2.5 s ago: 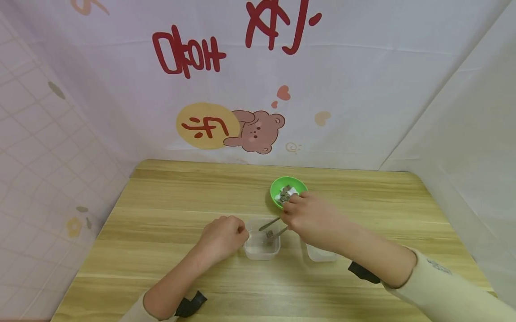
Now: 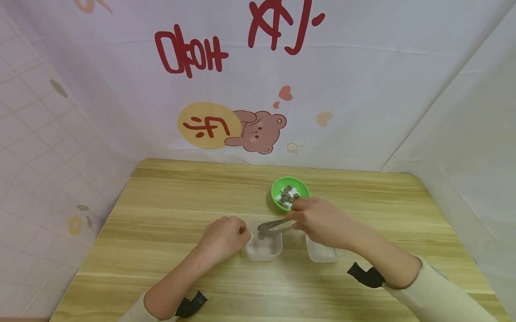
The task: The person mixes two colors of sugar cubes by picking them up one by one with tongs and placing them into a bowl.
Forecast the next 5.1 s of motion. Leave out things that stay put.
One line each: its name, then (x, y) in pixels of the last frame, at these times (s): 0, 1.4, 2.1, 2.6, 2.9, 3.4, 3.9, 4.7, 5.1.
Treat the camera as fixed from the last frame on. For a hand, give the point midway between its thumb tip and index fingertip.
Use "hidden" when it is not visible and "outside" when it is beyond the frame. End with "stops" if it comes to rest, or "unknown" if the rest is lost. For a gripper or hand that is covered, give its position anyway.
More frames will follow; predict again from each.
metal tongs: (285, 224) (319, 190) (305, 197) (292, 214) (283, 221) (273, 229) (272, 229) (287, 218) (310, 194)
brown sugar cube: (268, 234) (268, 234) (268, 234) (268, 234) (268, 234) (268, 234) (268, 233) (265, 227) (284, 194)
right hand: (294, 227) (323, 193) (312, 199) (301, 209) (297, 212) (287, 218) (285, 222) (297, 215) (318, 197)

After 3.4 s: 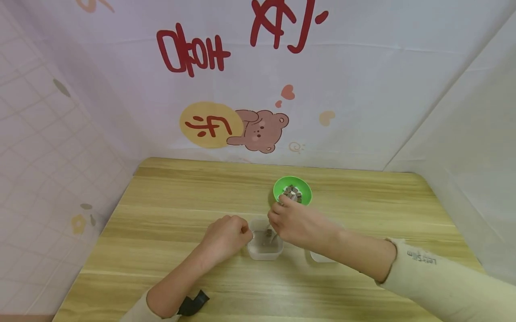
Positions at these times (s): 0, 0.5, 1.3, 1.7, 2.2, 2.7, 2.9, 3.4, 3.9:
metal tongs: (275, 229) (274, 229) (289, 218) (312, 194) (315, 188) (331, 188) (345, 191) (359, 206) (362, 217)
brown sugar cube: (268, 233) (270, 233) (267, 227) (286, 194) hidden hidden hidden hidden hidden
right hand: (289, 218) (287, 223) (299, 215) (320, 197) (322, 190) (337, 192) (351, 196) (366, 212) (368, 222)

